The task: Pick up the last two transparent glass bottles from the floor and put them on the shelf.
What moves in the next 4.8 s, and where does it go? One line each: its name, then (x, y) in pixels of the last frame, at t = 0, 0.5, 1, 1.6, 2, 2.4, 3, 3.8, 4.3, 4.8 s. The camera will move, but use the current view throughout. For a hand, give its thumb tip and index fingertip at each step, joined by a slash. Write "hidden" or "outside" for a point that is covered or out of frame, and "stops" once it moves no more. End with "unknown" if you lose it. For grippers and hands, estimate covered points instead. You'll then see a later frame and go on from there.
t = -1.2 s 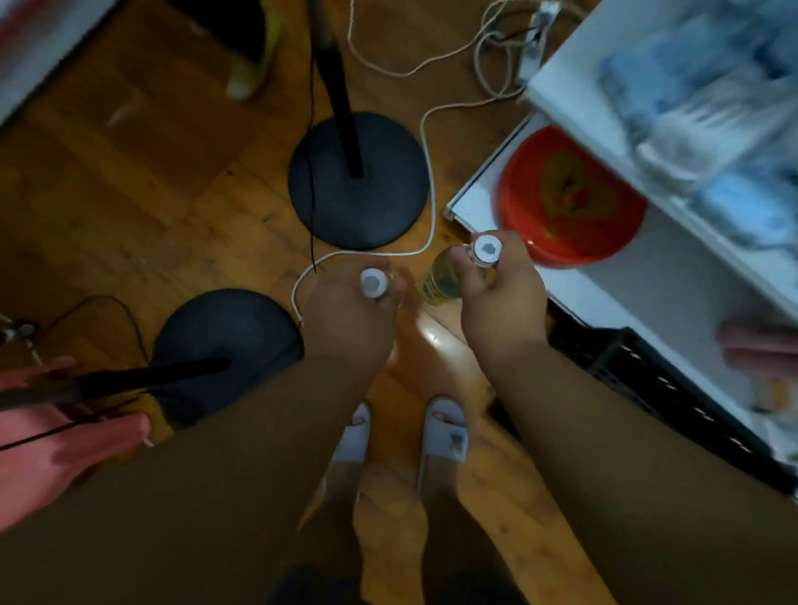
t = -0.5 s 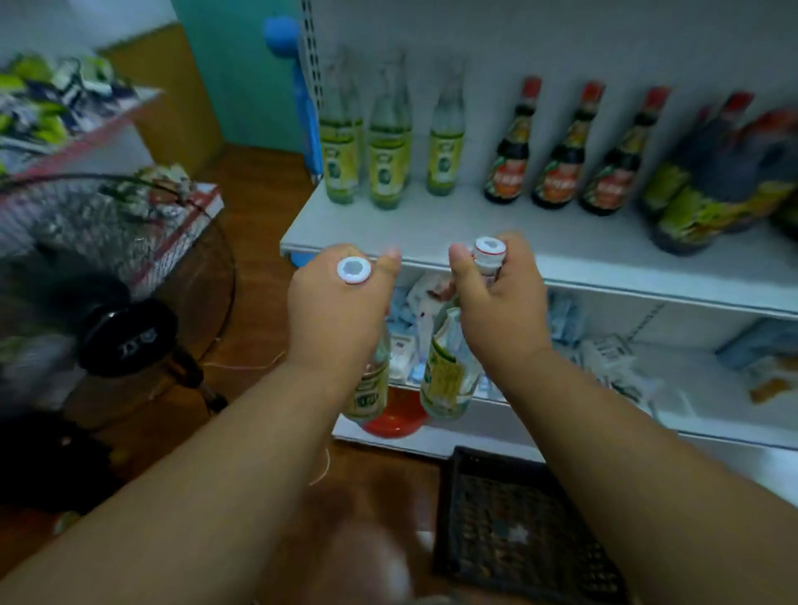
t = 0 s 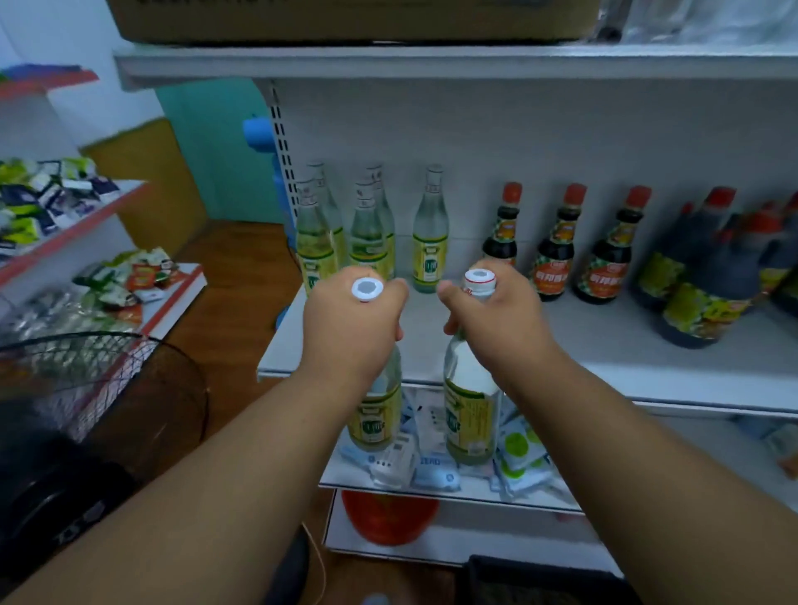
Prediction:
clear glass bottle with yellow label: (375, 384) (335, 301) (347, 283) (354, 279) (356, 277) (360, 277) (361, 276) (357, 273) (327, 281) (312, 279)
clear glass bottle with yellow label: (471, 380) (401, 294) (406, 273) (422, 261) (427, 259) stops
left hand: (393, 280)/(389, 321) (361, 230)/(349, 258) (378, 218)/(368, 240) (374, 214)/(365, 227) (378, 214)/(367, 227) (378, 213)/(369, 227) (377, 214)/(370, 228) (367, 268)/(355, 245) (335, 291)/(327, 272) (319, 322)/(302, 285)
right hand: (442, 279)/(461, 296) (401, 242)/(410, 252) (396, 251)/(413, 233) (406, 272)/(442, 242) (404, 288)/(438, 271) (402, 284)/(446, 255) (412, 287)/(441, 274) (373, 286)/(373, 295) (340, 298)/(345, 301) (333, 290)/(331, 300)

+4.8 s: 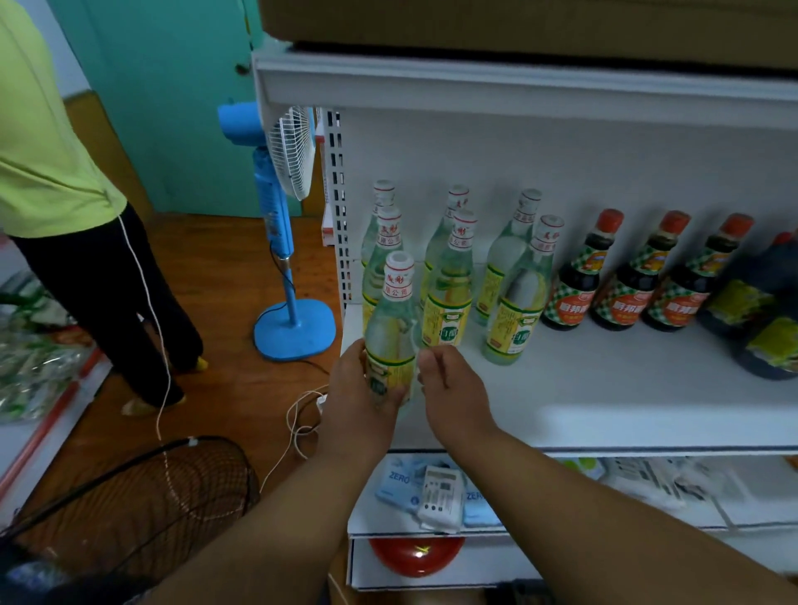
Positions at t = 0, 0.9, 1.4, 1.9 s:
left hand: (404, 390)/(377, 343) (403, 393)/(367, 362) (405, 389)/(368, 367) (404, 387)/(370, 360)
right hand: (425, 352)/(419, 363) (408, 367)/(400, 354) (414, 364)/(398, 370) (416, 362)/(402, 371)

